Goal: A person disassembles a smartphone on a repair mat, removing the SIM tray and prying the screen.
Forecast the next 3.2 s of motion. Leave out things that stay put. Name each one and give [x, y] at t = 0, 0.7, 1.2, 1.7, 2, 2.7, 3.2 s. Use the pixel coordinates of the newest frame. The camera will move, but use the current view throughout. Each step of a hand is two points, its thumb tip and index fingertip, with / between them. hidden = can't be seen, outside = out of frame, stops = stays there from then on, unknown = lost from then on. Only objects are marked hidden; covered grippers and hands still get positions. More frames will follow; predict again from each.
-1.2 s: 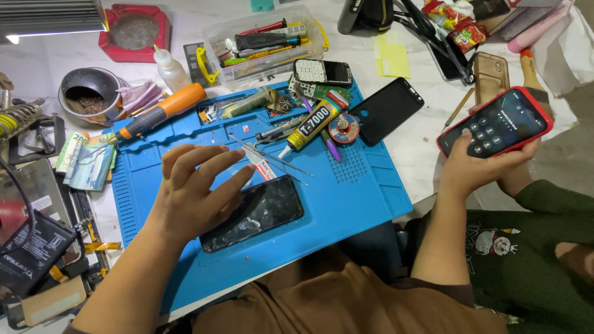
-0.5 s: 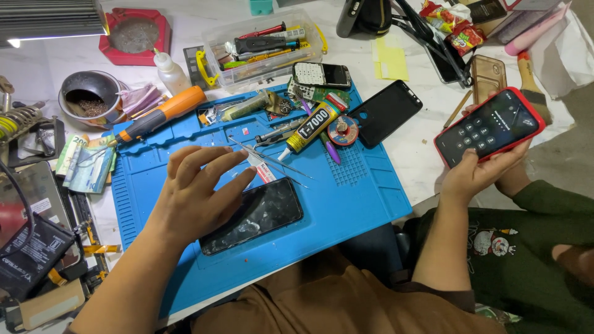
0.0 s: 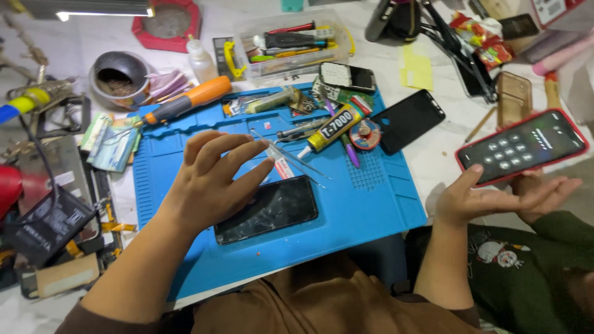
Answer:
black smartphone with smudged screen: [265, 210] [244, 214] [246, 180] [252, 180] [253, 182] [271, 183] [272, 183]
left hand: [264, 161]/[271, 165] [202, 149]/[221, 140] [162, 148]/[194, 111] [248, 176]/[223, 116] [241, 169]/[234, 141] [209, 184]/[237, 135] [203, 161]/[215, 160]
right hand: [484, 168]/[554, 184] [269, 228]/[237, 195] [271, 204]/[248, 170] [269, 207]/[251, 167] [269, 190]/[251, 166] [277, 196]/[277, 190] [277, 197]/[281, 190]

